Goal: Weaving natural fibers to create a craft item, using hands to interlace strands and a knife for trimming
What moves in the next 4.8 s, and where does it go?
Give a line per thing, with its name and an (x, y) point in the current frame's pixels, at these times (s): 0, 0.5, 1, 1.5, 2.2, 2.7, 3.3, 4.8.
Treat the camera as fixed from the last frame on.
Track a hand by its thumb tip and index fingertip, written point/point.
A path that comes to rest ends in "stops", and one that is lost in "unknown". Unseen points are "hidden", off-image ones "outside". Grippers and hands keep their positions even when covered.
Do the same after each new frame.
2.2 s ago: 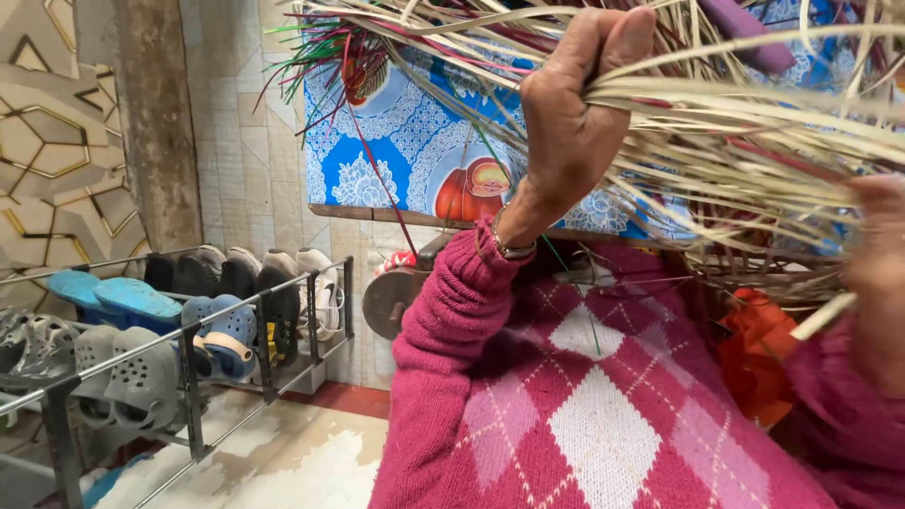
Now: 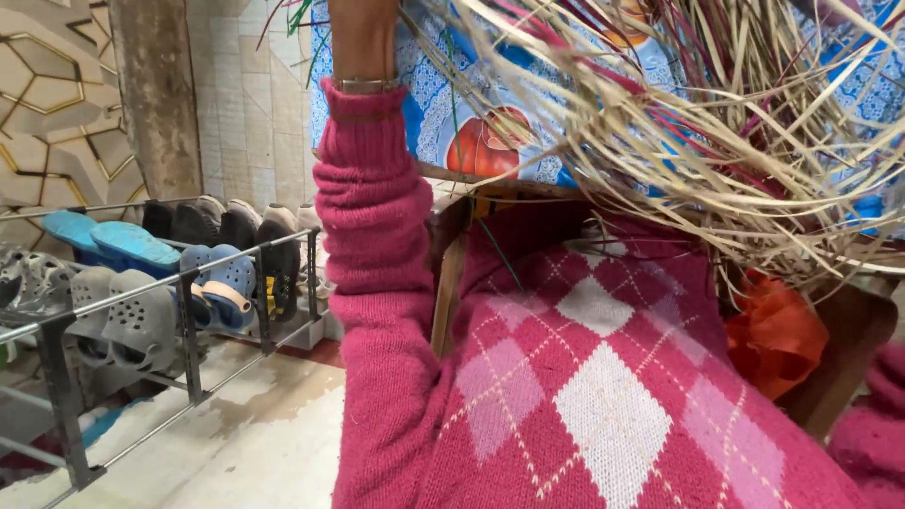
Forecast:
woven straw piece with long loose strands: (665, 148) (606, 137) (658, 155) (673, 169) (709, 130) (655, 156) (636, 140) (640, 148)
single tan fiber strand: hidden hidden hidden hidden (844, 164) (792, 148) (781, 128) (825, 114)
left hand: outside (596, 158)/(564, 140) (615, 112)/(614, 122) (619, 126)/(605, 144) (740, 241)/(709, 193) (778, 232)/(751, 184) (753, 184)/(757, 154) (749, 188)/(755, 177)
right hand: (754, 154)/(767, 74) (655, 139)/(676, 73) (803, 222)/(825, 194) unknown

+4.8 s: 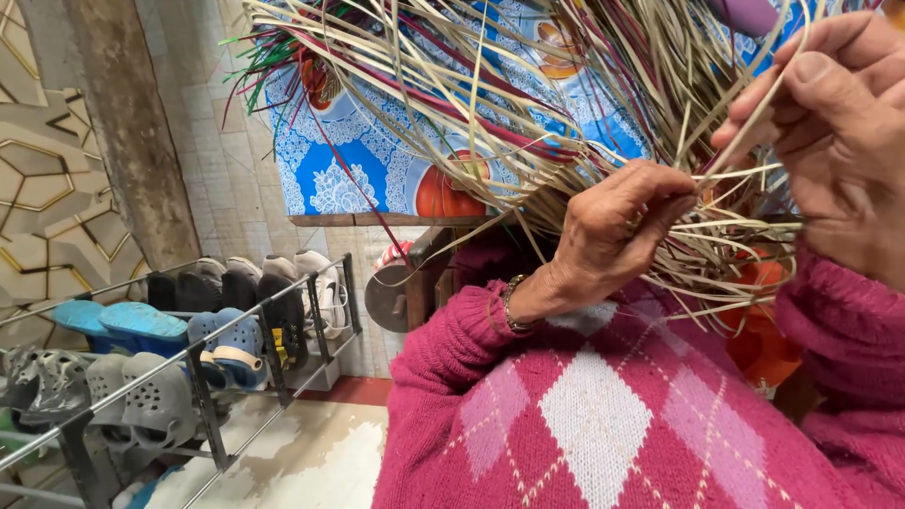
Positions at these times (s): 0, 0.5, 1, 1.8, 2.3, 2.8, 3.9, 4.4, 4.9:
woven straw piece with long loose strands: (580, 184) (588, 186) (580, 192) (580, 192) (580, 192) (580, 192) (530, 191) (543, 174) (558, 169)
single tan fiber strand: (749, 120) (765, 177) (734, 171) (766, 263) (694, 191) (633, 155) (520, 216) (526, 181) hidden
left hand: (691, 202)/(694, 192) (691, 215)/(698, 203) (700, 218)/(708, 197) (612, 280)/(623, 281) (504, 281)/(511, 278) (509, 270)/(518, 271) (513, 225)/(500, 201) (515, 188)/(515, 186) (538, 170)/(543, 155)
right hand: (800, 62)/(795, 55) (838, 126)/(833, 124) (729, 119)/(732, 137) unknown

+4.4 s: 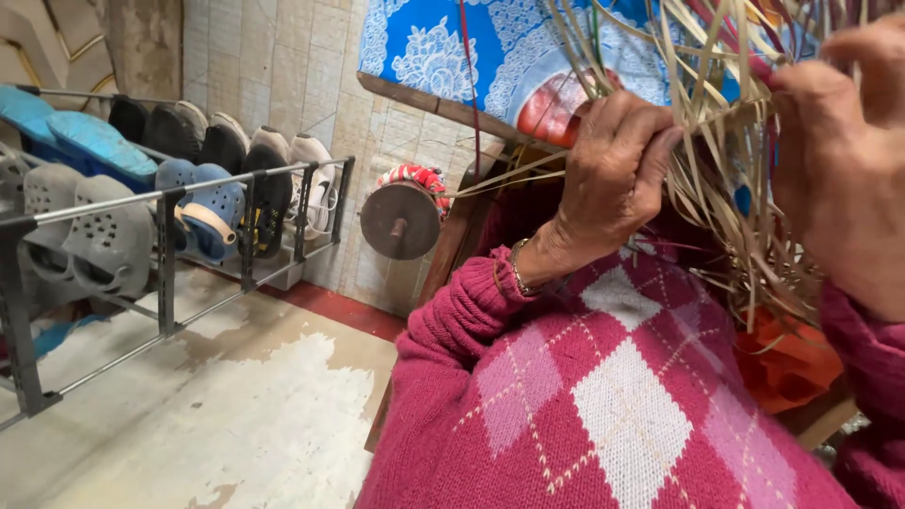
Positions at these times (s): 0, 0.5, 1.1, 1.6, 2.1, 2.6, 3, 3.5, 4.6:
woven straw piece with long loose strands: (707, 127) (731, 127) (759, 124) (772, 122) (796, 129) (796, 105) (791, 106) (799, 114) (824, 104)
left hand: (677, 131)/(672, 129) (709, 119)/(733, 102) (752, 97)/(753, 103) (772, 105)/(771, 105) (783, 102)/(778, 114) (787, 100)/(784, 102) (797, 86)/(799, 91) (801, 91)/(807, 84) (830, 72)/(822, 81)
right hand: (779, 116)/(784, 76) (737, 109)/(749, 108) (738, 160)/(748, 153) (774, 132)/(786, 136) (817, 133)/(822, 146) (811, 101)/(826, 75) (792, 109)/(801, 114) (811, 118)/(822, 117) (827, 99)/(855, 92)

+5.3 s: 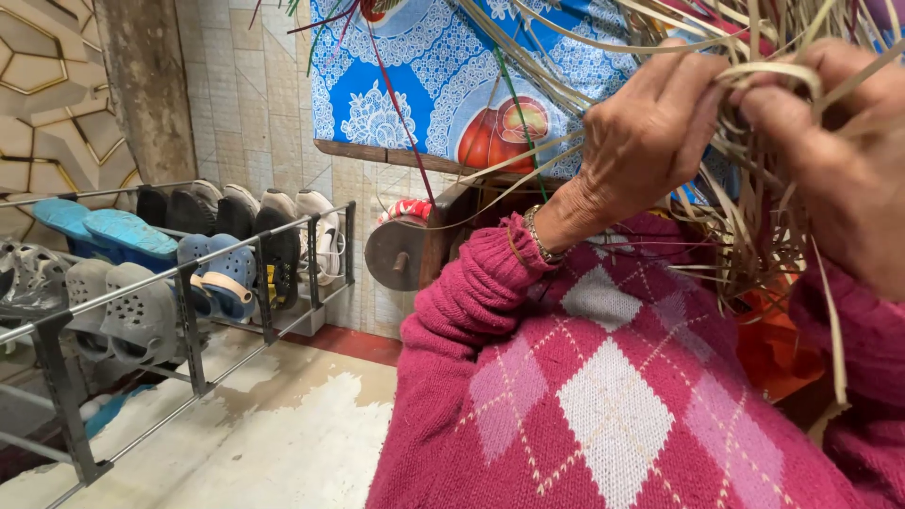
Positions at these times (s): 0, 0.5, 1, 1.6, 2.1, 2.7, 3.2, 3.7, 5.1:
woven straw piece with long loose strands: (728, 99) (728, 92) (724, 99) (734, 105) (750, 108) (748, 120) (734, 100) (714, 120) (690, 116)
left hand: (720, 85)/(725, 71) (710, 92)/(723, 64) (716, 82)/(717, 70) (717, 93)/(733, 74) (751, 89)/(722, 90) (738, 78)/(716, 86) (733, 32)/(730, 35) outside (663, 55)/(643, 2)
right hand: (742, 93)/(747, 94) (745, 73)/(739, 35) (723, 116)/(738, 94) (748, 107)/(763, 96) (788, 86)/(778, 36) (834, 299)/(847, 309) (756, 126)/(734, 81) (753, 160)/(723, 113) (692, 180)/(692, 167)

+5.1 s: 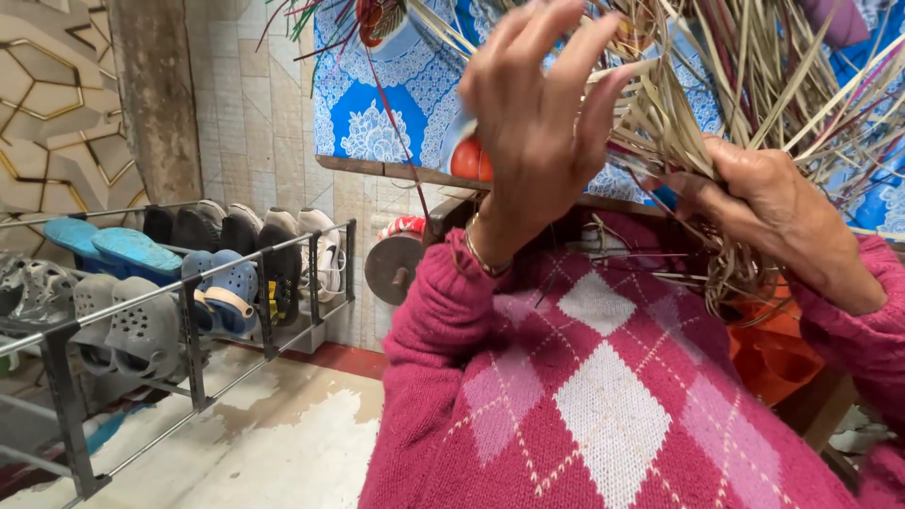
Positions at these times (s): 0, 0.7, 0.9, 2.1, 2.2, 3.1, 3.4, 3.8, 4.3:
woven straw piece with long loose strands: (665, 127) (659, 115) (654, 132) (612, 165) (628, 162) (638, 174) (651, 175) (641, 186) (630, 194)
single tan fiber strand: hidden hidden hidden hidden hidden hidden hidden (847, 128) (835, 170)
left hand: (627, 70)/(606, 23) (638, 91)/(643, 81) (635, 101)/(616, 134) (639, 143)/(606, 113) (641, 130)/(593, 109) (640, 165)/(621, 131) (701, 182)/(690, 169) (768, 182)/(791, 178) (718, 204)/(741, 181)
right hand: (669, 186)/(669, 174) (677, 201)/(688, 148) (748, 215)/(738, 163) (625, 185)/(628, 157) (648, 177)/(648, 151) (870, 150)/(860, 140) (796, 202)/(785, 180) (898, 94)/(896, 92) (886, 155)/outside

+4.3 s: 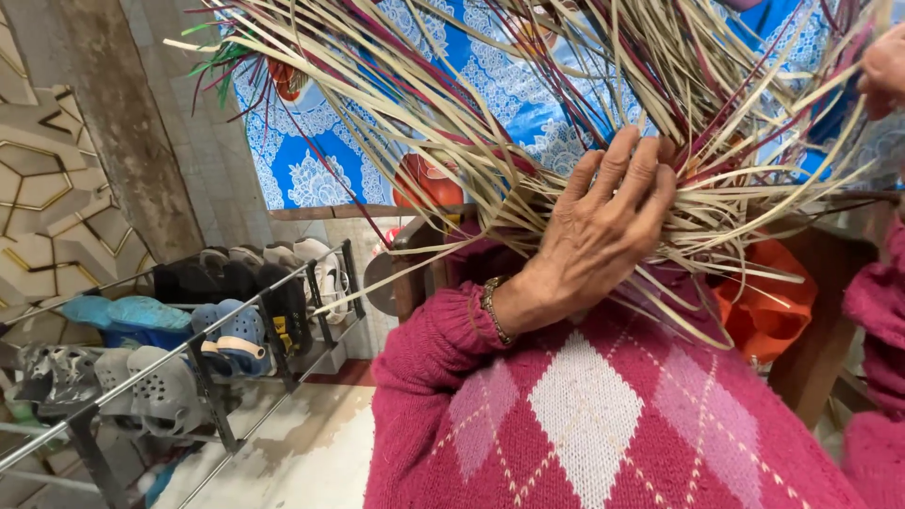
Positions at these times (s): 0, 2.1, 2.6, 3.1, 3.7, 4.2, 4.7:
woven straw piece with long loose strands: (566, 198) (559, 213) (558, 214) (558, 214) (558, 214) (620, 146) (570, 202)
single tan fiber strand: (806, 106) hidden (809, 213) (738, 246) (726, 221) hidden hidden
left hand: (646, 197)/(664, 170) (708, 246)/(710, 182) (634, 105)/(693, 125) (693, 250)/(712, 245) (637, 271)/(647, 262) (607, 159)/(546, 135) (532, 228)/(525, 224)

